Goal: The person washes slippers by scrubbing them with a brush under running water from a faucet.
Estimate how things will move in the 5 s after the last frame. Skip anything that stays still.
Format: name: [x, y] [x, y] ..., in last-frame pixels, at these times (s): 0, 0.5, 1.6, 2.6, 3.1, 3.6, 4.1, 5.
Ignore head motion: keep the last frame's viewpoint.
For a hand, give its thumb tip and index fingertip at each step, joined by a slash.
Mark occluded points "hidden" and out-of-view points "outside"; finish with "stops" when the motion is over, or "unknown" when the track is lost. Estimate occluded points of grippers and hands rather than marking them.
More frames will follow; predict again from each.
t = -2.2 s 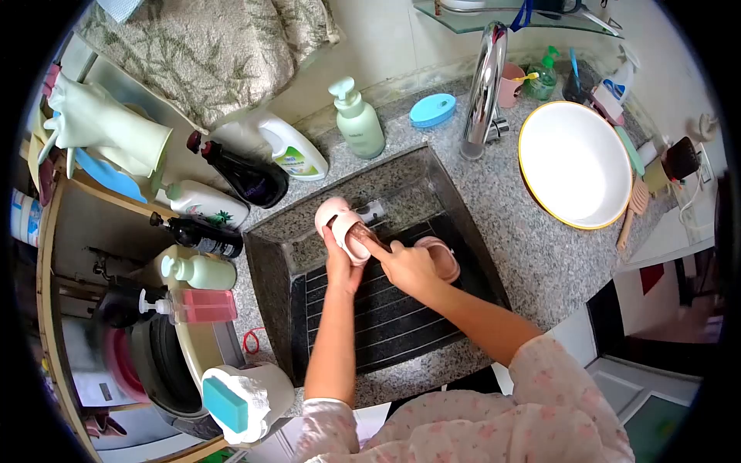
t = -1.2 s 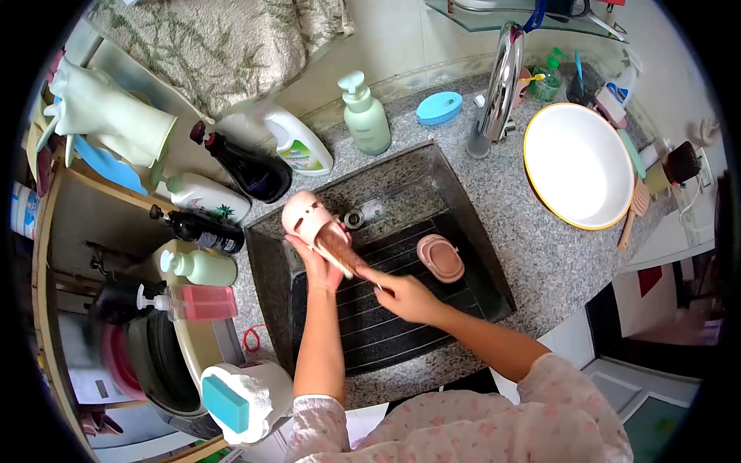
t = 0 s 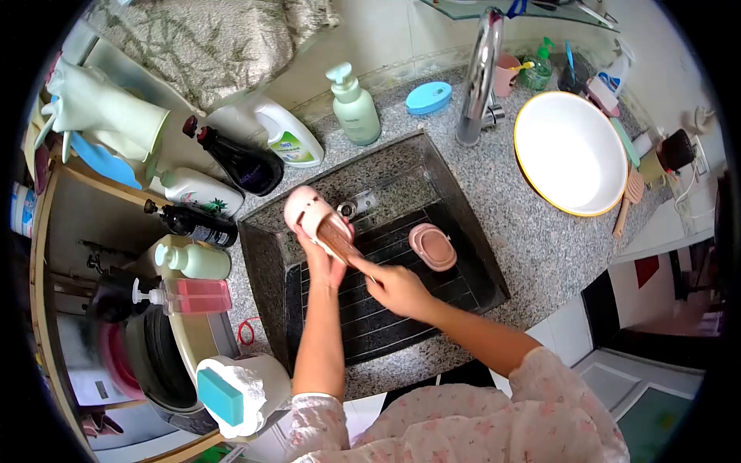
pink child's slipper: [316, 220] [363, 260] [370, 273] stops
pink child's slipper: [432, 247] [432, 247] [352, 239] [352, 217] [352, 222] [326, 216] stops
brown scrubbing brush: [342, 244] [440, 222] [380, 203] [378, 228] [378, 229] [358, 241] [369, 244] [371, 236]
left hand: [293, 225]/[332, 212] [345, 239]/[354, 256] [335, 236]/[356, 219] [325, 211]/[352, 202] [327, 217]/[357, 206] [288, 232]/[337, 199] [301, 217]/[344, 199] [302, 217]/[332, 199]
right hand: [372, 280]/[356, 255] [459, 266]/[453, 238] [401, 255]/[406, 217] [405, 256]/[384, 237] [401, 252]/[382, 229] [389, 276]/[371, 253] [401, 271]/[383, 249] [404, 271]/[383, 247]

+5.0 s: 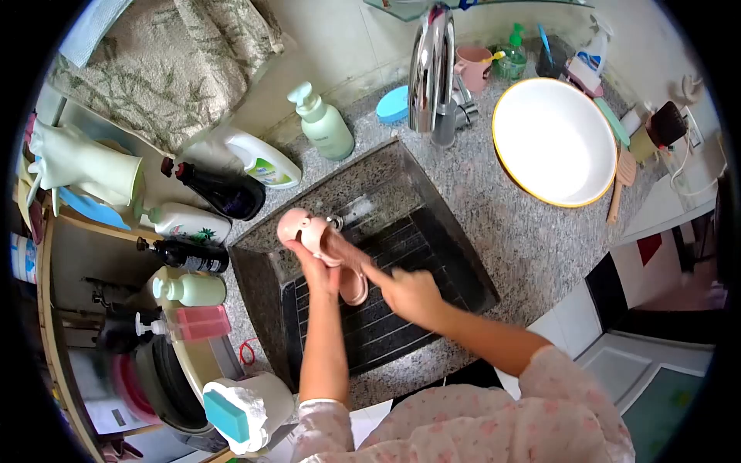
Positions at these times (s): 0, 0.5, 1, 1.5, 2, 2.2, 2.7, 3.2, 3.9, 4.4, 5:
pink child's slipper: [309, 235] [300, 228] [322, 224] [330, 232] [316, 239] [317, 236] [328, 233] [330, 236] [318, 238] [332, 232] [325, 240]
brown scrubbing brush: [350, 253] [354, 257] [345, 242] [357, 246] [355, 257] [359, 256] [358, 244] [351, 251] [357, 254] [350, 248] [370, 253]
left hand: [283, 240]/[312, 219] [276, 239]/[313, 211] [281, 243]/[329, 207] [289, 244]/[334, 215] [288, 242]/[327, 221] [296, 235]/[330, 220] [296, 239]/[326, 223] [288, 244]/[329, 218] [294, 237]/[329, 223] [296, 245]/[338, 218] [291, 244]/[322, 223]
right hand: [387, 284]/[363, 263] [388, 282]/[366, 260] [374, 277]/[354, 256] [385, 277]/[366, 254] [394, 287]/[373, 266] [396, 279]/[371, 261] [383, 274]/[364, 253] [378, 281]/[362, 257] [392, 283]/[371, 263] [374, 277]/[357, 253] [409, 292]/[392, 269]

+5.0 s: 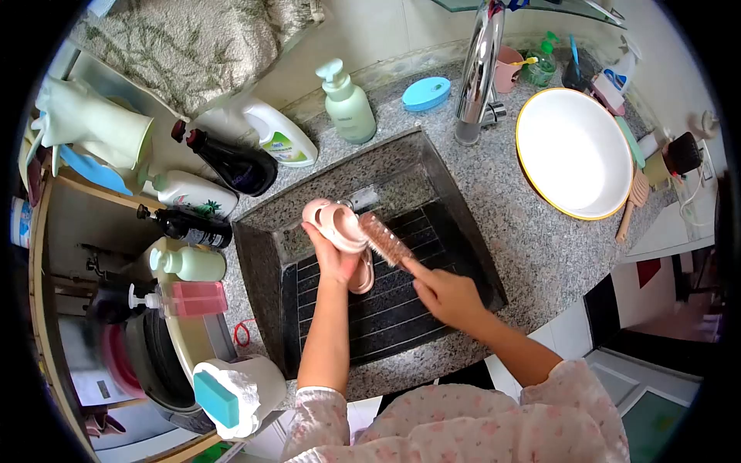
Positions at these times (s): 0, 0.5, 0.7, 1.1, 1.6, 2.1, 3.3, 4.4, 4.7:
pink child's slipper: [337, 225] [356, 224] [356, 221] [382, 230] [396, 228] [385, 234] [395, 239] [393, 240] [399, 241]
brown scrubbing brush: [386, 242] [373, 237] [379, 241] [397, 215] [402, 199] [397, 227] [427, 199] [403, 208] [415, 202]
left hand: [301, 225]/[335, 206] [339, 216]/[360, 211] [348, 211]/[361, 203] [373, 217]/[376, 211] [412, 244]/[382, 217] [406, 251]/[381, 217] [403, 258]/[385, 221] [385, 232]/[382, 220] [384, 225]/[394, 222]
right hand: [421, 287]/[408, 261] [396, 281]/[389, 251] [398, 282]/[393, 252] [406, 261]/[403, 235] [414, 251]/[412, 220] [418, 259]/[413, 230] [445, 249]/[442, 223] [419, 252]/[416, 221] [427, 258]/[423, 226]

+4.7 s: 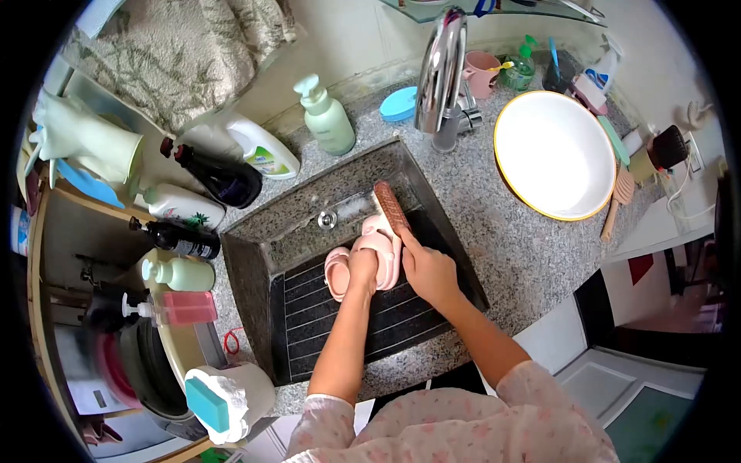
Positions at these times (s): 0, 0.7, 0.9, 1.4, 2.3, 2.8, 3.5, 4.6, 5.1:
pink child's slipper: [380, 249] [368, 242] [363, 237] [347, 228] [398, 237] [409, 240] [371, 243] [357, 256] [365, 253]
brown scrubbing brush: [391, 211] [383, 228] [378, 235] [373, 267] [481, 63] [486, 60] [370, 238] [371, 240] [382, 218]
left hand: [364, 234]/[374, 230] [364, 231]/[378, 223] [359, 229]/[370, 224] [346, 216]/[360, 215] [396, 227]/[413, 222] [403, 228]/[416, 222] [394, 233]/[384, 218] [354, 248]/[365, 239] [365, 236]/[369, 226]
right hand: [405, 264]/[400, 234] [406, 279]/[400, 247] [403, 291]/[394, 263] [401, 310]/[391, 282] [466, 98]/[484, 99] [473, 95]/[482, 100] [394, 284]/[390, 253] [386, 281]/[382, 250] [392, 254]/[393, 229]

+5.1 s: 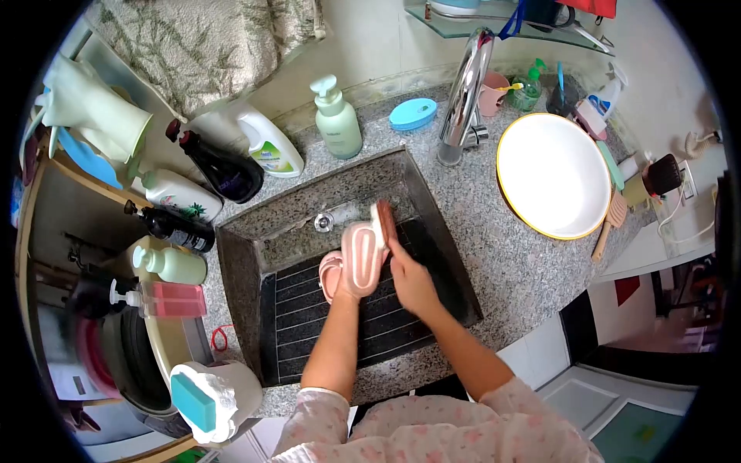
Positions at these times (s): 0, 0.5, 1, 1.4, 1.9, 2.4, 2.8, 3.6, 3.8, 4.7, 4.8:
pink child's slipper: [362, 258] [358, 251] [372, 252] [357, 253] [371, 257] [352, 268] [360, 274] [384, 259] [384, 266] [347, 242] [363, 254]
brown scrubbing brush: [386, 225] [361, 278] [358, 258] [355, 294] [368, 231] [369, 264] [390, 233] [407, 222] [411, 214] [385, 248] [393, 219]
left hand: [364, 242]/[368, 232] [361, 234]/[370, 227] [348, 240]/[372, 238] [343, 244]/[361, 241] [377, 240]/[384, 230] [343, 243]/[355, 240] [353, 246]/[367, 245] [369, 256]/[380, 243] [358, 265]/[354, 244] [374, 247]/[370, 238] [390, 258]/[388, 247]
right hand: [393, 261]/[395, 236] [380, 326]/[371, 298] [382, 304]/[370, 279] [380, 330]/[365, 304] [384, 278]/[378, 250] [387, 308]/[382, 278] [404, 272]/[399, 252] [396, 270]/[409, 240] [399, 266]/[418, 232] [402, 291]/[400, 262] [403, 266]/[405, 238]

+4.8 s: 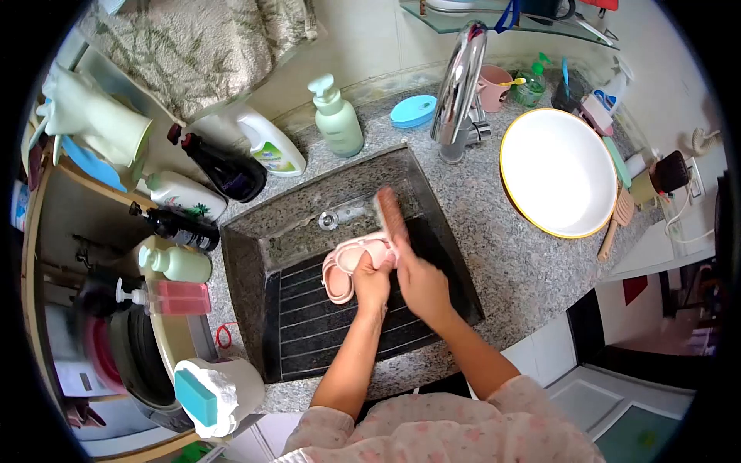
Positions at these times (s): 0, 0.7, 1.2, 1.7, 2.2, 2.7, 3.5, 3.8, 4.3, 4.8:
pink child's slipper: [364, 252] [350, 238] [383, 253] [378, 246] [388, 253] [400, 255] [376, 249] [380, 249] [384, 260] [378, 264]
brown scrubbing brush: [393, 218] [395, 251] [407, 218] [399, 247] [391, 246] [395, 231] [389, 259] [389, 258] [385, 239] [405, 234]
left hand: [391, 256]/[389, 245] [378, 253]/[374, 239] [390, 250]/[385, 245] [364, 236]/[372, 236] [353, 233]/[388, 234] [341, 237]/[403, 235] [388, 273]/[392, 258] [384, 275]/[390, 264] [380, 283]/[393, 275] [379, 287]/[378, 264]
right hand: [403, 265]/[405, 237] [408, 296]/[404, 270] [414, 259]/[415, 238] [408, 294]/[408, 267] [408, 294]/[401, 263] [411, 275]/[406, 251] [412, 304]/[403, 281] [409, 303]/[400, 279] [407, 280]/[398, 258] [423, 270]/[419, 248]

